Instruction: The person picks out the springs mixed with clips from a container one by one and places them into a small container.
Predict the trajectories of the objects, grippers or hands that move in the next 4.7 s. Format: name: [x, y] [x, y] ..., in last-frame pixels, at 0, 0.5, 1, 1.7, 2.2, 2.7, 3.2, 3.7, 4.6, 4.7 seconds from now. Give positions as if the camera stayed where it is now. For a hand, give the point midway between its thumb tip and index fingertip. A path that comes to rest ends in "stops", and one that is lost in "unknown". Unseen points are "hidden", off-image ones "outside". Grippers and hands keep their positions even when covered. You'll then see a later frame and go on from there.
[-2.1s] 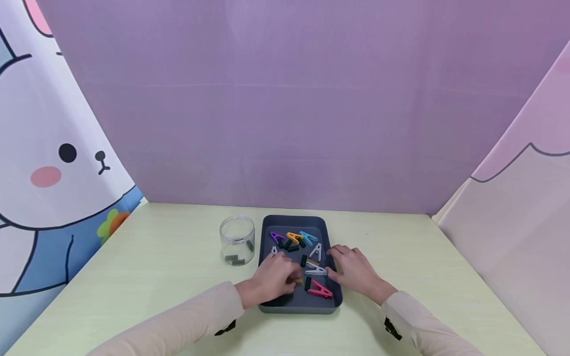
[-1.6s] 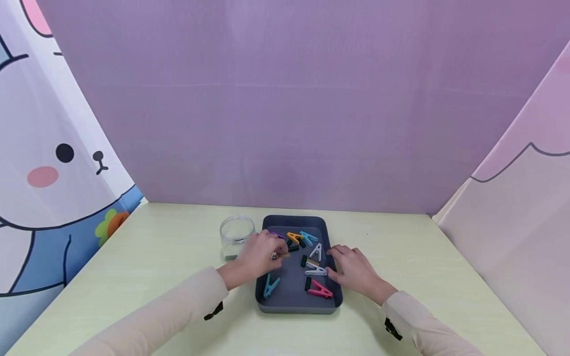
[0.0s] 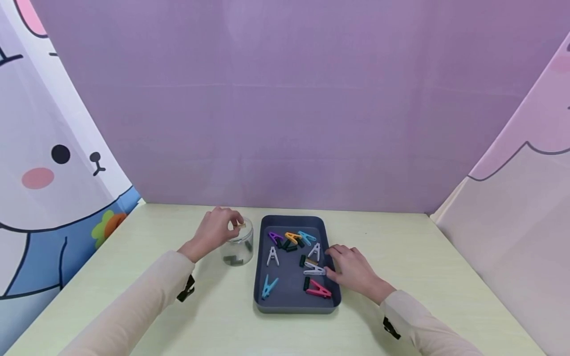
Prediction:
gold spring: [241, 226] [238, 255] stops
left hand: [237, 227] [239, 229] [239, 228] [256, 230] [276, 250] [293, 270] [302, 279] [308, 282] [303, 285] [303, 284]

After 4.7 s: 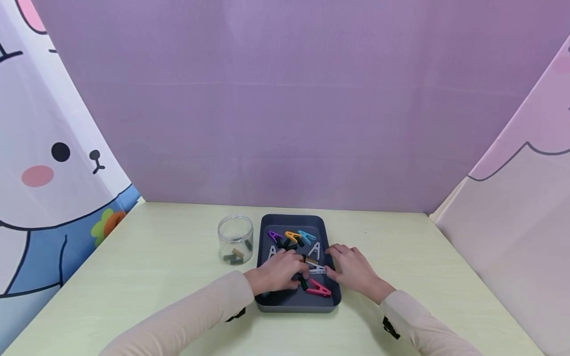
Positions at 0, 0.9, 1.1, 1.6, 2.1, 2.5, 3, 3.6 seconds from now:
dark green spring: [303, 283] [298, 278] [296, 274] [287, 253] [267, 236] [253, 227] [238, 228] [238, 230]
left hand: [302, 283] [295, 278] [292, 273] [283, 254] [264, 238] [249, 229] [235, 229] [235, 230]

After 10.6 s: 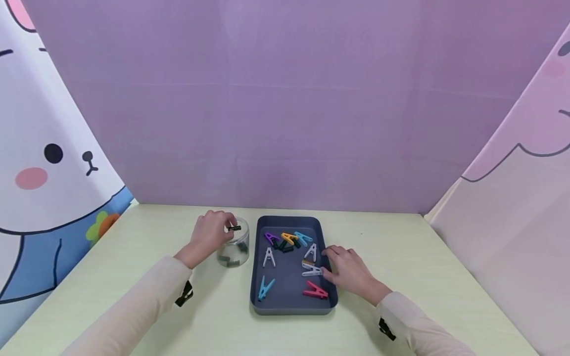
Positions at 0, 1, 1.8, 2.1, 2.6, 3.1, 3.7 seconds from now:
left hand: [231, 229] [232, 227] [260, 231] [273, 240] [292, 257] [300, 262] [303, 264]

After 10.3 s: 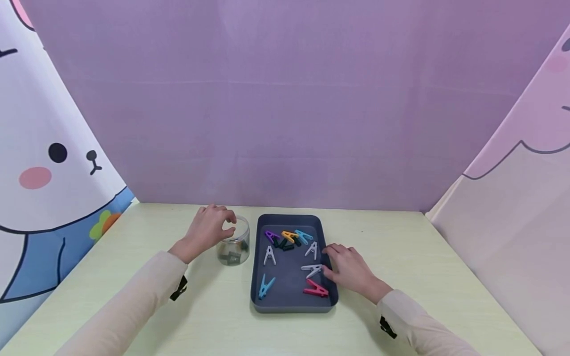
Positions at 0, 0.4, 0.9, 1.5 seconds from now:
left hand: [232, 226] [240, 222] [261, 227] unknown

